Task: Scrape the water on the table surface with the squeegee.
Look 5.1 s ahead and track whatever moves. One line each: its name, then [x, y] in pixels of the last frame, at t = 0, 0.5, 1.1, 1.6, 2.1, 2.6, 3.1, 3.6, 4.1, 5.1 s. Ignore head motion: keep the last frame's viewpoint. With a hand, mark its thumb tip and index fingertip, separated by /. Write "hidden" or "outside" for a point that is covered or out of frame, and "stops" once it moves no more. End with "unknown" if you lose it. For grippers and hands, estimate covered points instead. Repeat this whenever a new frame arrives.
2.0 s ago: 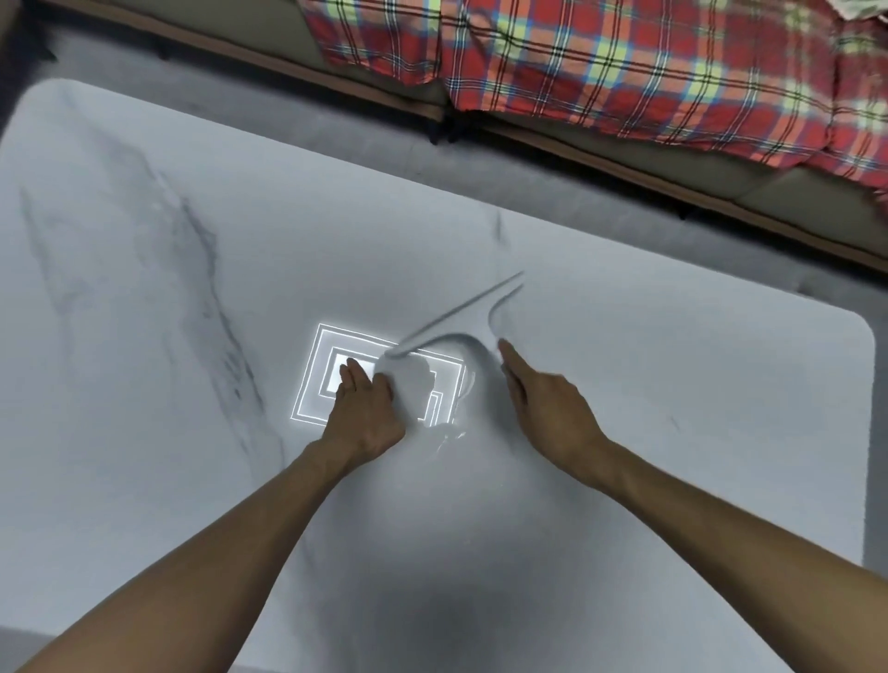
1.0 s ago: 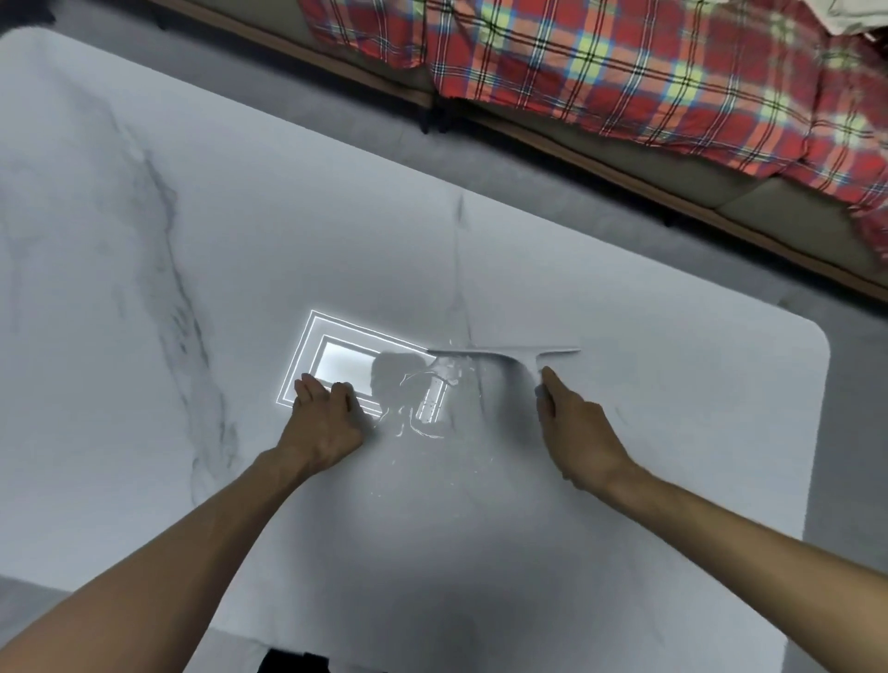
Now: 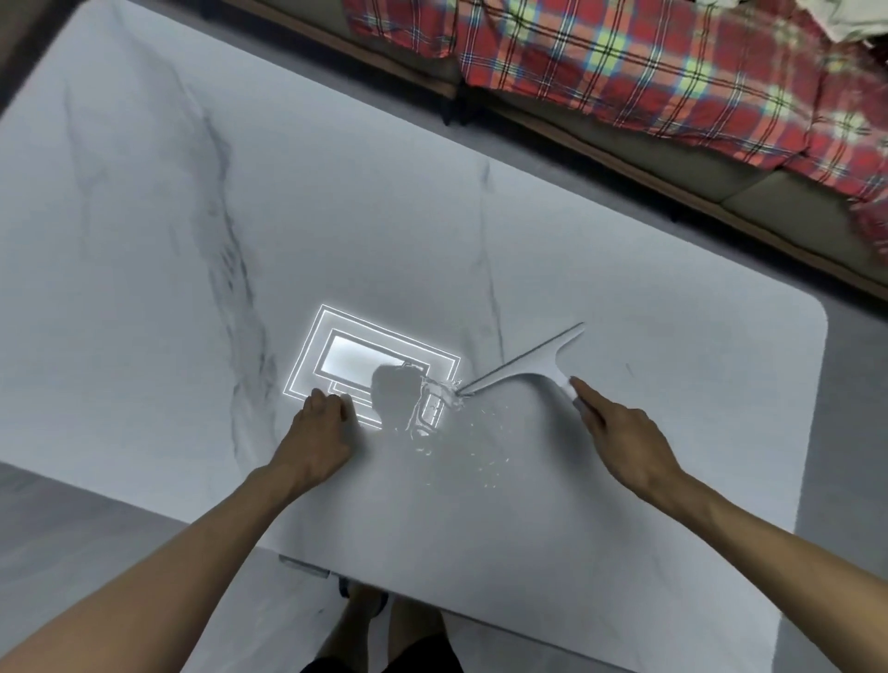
white squeegee with grey handle: [544, 365] [526, 192] [427, 360] [507, 434] [228, 547] [370, 469] [489, 509] [340, 584] [547, 577] [605, 570]
left hand: [332, 437]/[341, 414] [313, 430]/[314, 405] [317, 425]/[310, 400] [294, 449]/[284, 457] [171, 481]/[174, 469] [263, 506]/[276, 488] [304, 513]/[310, 503] [289, 548]/[290, 544] [405, 603]/[403, 573] [418, 591]/[406, 563]
right hand: [584, 399]/[574, 373] [523, 213]/[519, 215] [482, 411]/[464, 377] [567, 479]/[550, 440] [293, 523]/[267, 505] [428, 490]/[409, 462] [542, 551]/[525, 513] [402, 589]/[381, 561] [621, 586]/[591, 558] [671, 562]/[637, 540]

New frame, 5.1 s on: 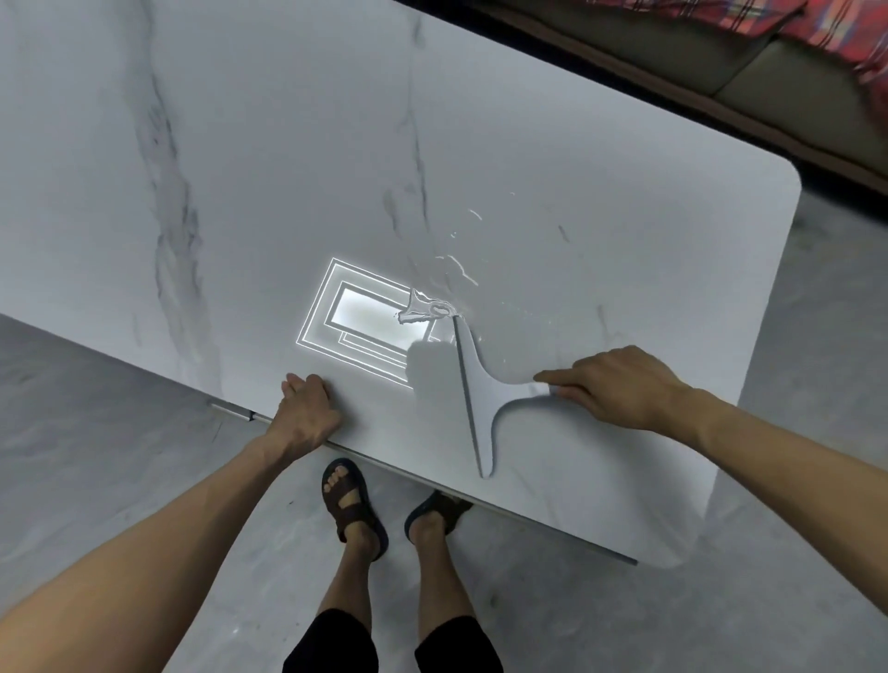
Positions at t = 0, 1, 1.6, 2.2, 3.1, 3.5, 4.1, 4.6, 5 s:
white squeegee with grey handle: [495, 394] [408, 302] [505, 83] [519, 199] [609, 184] [676, 85] [667, 125] [515, 169] [604, 269]
left hand: [322, 422]/[318, 403] [300, 315]/[302, 305] [361, 245]/[356, 224] [364, 233]/[363, 224] [445, 245]/[433, 225] [427, 238]/[428, 230] [420, 250]/[424, 236] [383, 324]/[381, 304] [381, 335]/[387, 317]
right hand: [557, 380]/[534, 370] [468, 290]/[451, 290] [531, 101]/[533, 98] [563, 229]/[557, 202] [636, 209]/[636, 192] [670, 116]/[674, 105] [664, 150]/[671, 138] [544, 229]/[542, 189] [658, 315]/[645, 283]

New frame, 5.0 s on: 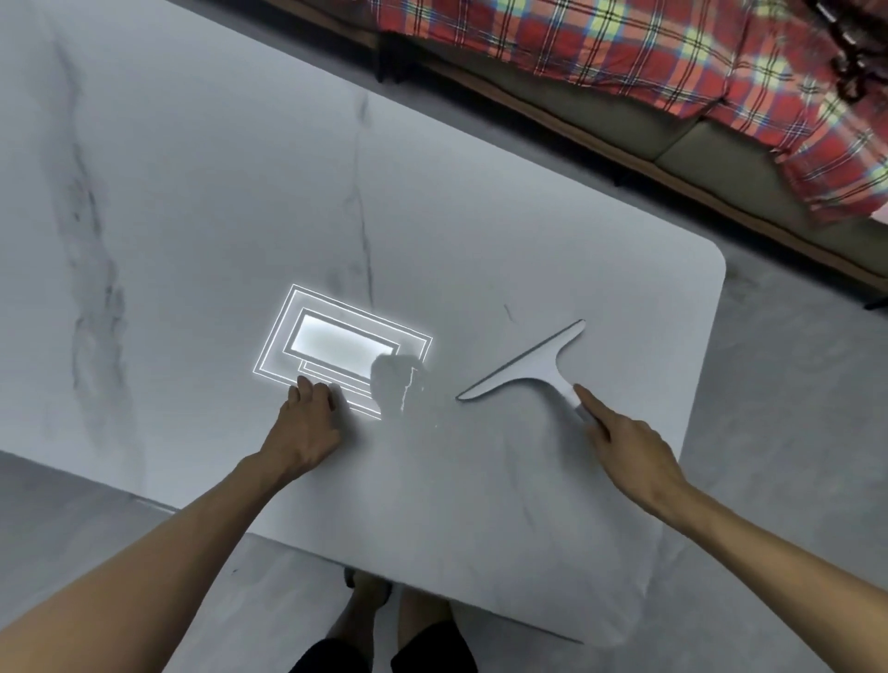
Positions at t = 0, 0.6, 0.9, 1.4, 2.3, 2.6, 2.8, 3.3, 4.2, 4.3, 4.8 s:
white squeegee with grey handle: [542, 366] [534, 180] [432, 215] [460, 390] [290, 578] [353, 526] [458, 521] [392, 574] [590, 560] [597, 567] [453, 565]
left hand: [319, 431]/[327, 410] [319, 447]/[319, 416] [326, 447]/[323, 416] [317, 467]/[321, 442] [250, 514]/[248, 497] [282, 537]/[288, 513] [319, 540]/[327, 510] [330, 539]/[330, 519] [407, 564]/[399, 529] [409, 559]/[401, 526] [394, 531]/[388, 513]
right hand: [593, 417]/[581, 381] [528, 189]/[526, 196] [457, 256]/[459, 226] [528, 433]/[508, 401] [361, 571]/[327, 549] [424, 533]/[403, 507] [527, 545]/[506, 514] [454, 589]/[431, 557] [661, 573]/[627, 539] [672, 580]/[631, 542] [510, 537]/[479, 526]

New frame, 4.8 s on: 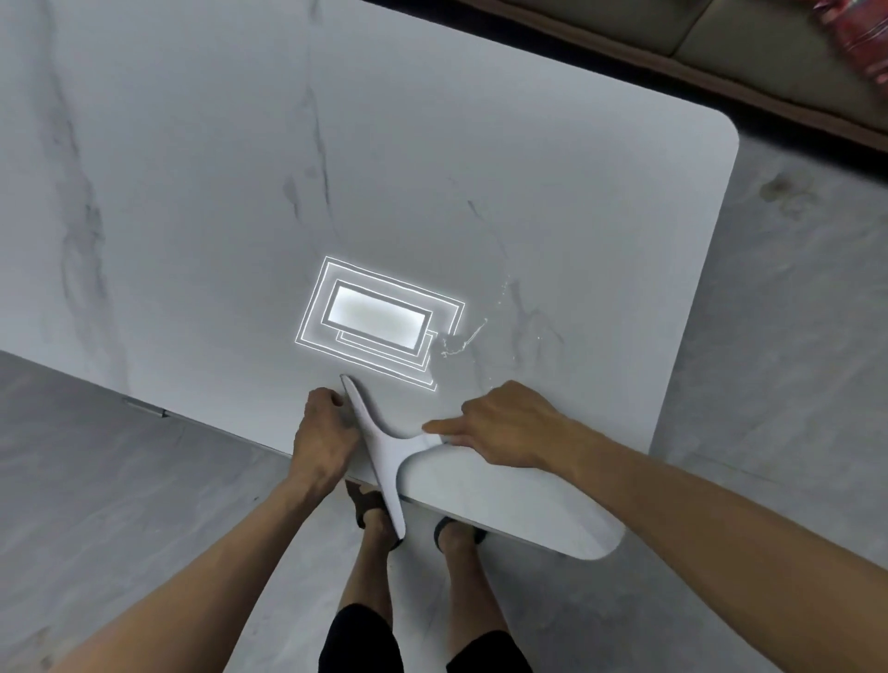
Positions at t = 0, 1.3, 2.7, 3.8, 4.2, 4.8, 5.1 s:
white squeegee with grey handle: [397, 450] [556, 108] [701, 130] [606, 142] [559, 297] [643, 200] [473, 300]
left hand: [349, 425]/[342, 406] [422, 268]/[422, 250] [443, 295]/[440, 270] [424, 330]/[431, 308] [420, 414]/[422, 383] [391, 456]/[392, 427] [382, 462]/[385, 432]
right hand: [457, 424]/[428, 416] [581, 160]/[581, 129] [712, 155]/[709, 151] [596, 197]/[607, 158] [615, 358]/[603, 314] [639, 227]/[630, 214] [512, 341]/[506, 308]

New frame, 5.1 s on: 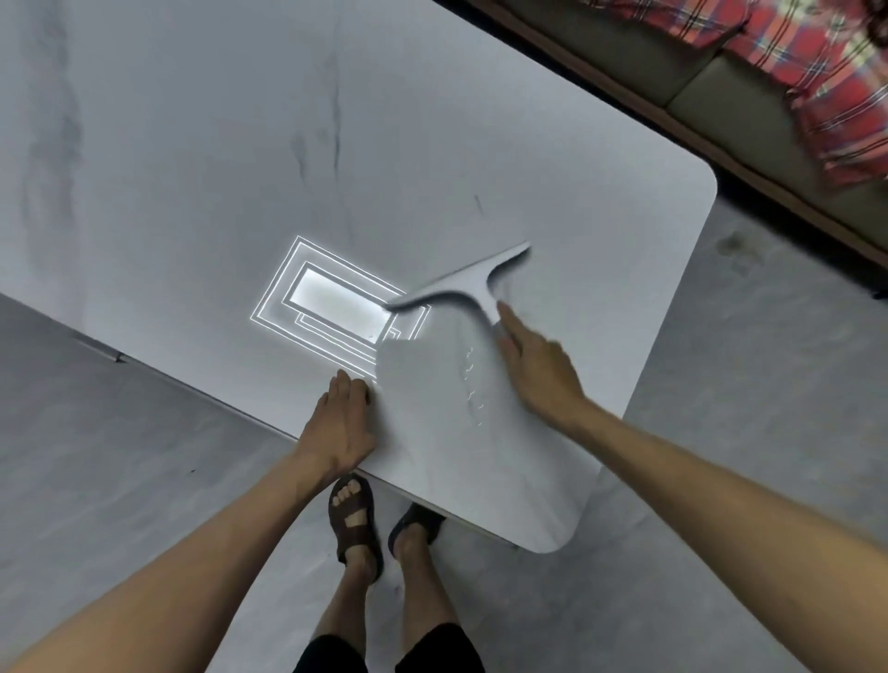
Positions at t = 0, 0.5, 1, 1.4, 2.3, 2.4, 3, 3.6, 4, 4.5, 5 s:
white squeegee with grey handle: [475, 286] [530, 402] [393, 441] [527, 454] [293, 408] [332, 394] [545, 418] [499, 475] [386, 491] [559, 478] outside
left hand: [358, 433]/[364, 405] [349, 469]/[358, 438] [329, 472]/[335, 444] [371, 488]/[377, 456] [273, 438]/[269, 419] [291, 441]/[287, 418] [353, 446]/[364, 426] [363, 474]/[366, 461] [339, 561]/[338, 544] [467, 667]/[463, 647] outside
right hand: [507, 329]/[504, 299] [585, 451]/[570, 413] [455, 463]/[431, 436] [595, 506]/[578, 467] [349, 410]/[326, 396] [387, 402]/[363, 386] [615, 473]/[598, 439] [580, 517]/[558, 472] [445, 510]/[415, 486] [637, 514]/[605, 474] outside

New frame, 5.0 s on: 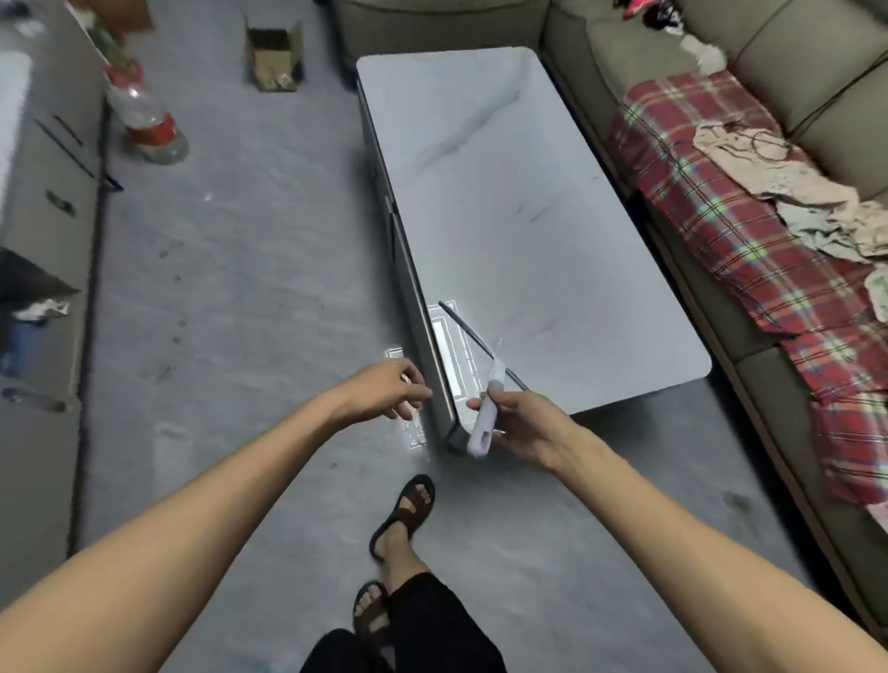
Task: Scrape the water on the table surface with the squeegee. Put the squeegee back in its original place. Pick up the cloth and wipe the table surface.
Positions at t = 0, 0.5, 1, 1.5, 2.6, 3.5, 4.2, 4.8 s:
white squeegee with grey handle: [497, 369] [412, 513] outside outside outside outside outside hidden
blue-grey cloth: hidden hidden outside outside outside outside outside [576, 486]
left hand: [429, 393]/[422, 393] outside outside outside outside outside outside [535, 465]/[540, 463]
right hand: [487, 391]/[474, 404] [369, 654]/[384, 671] outside outside outside outside outside [612, 473]/[602, 484]

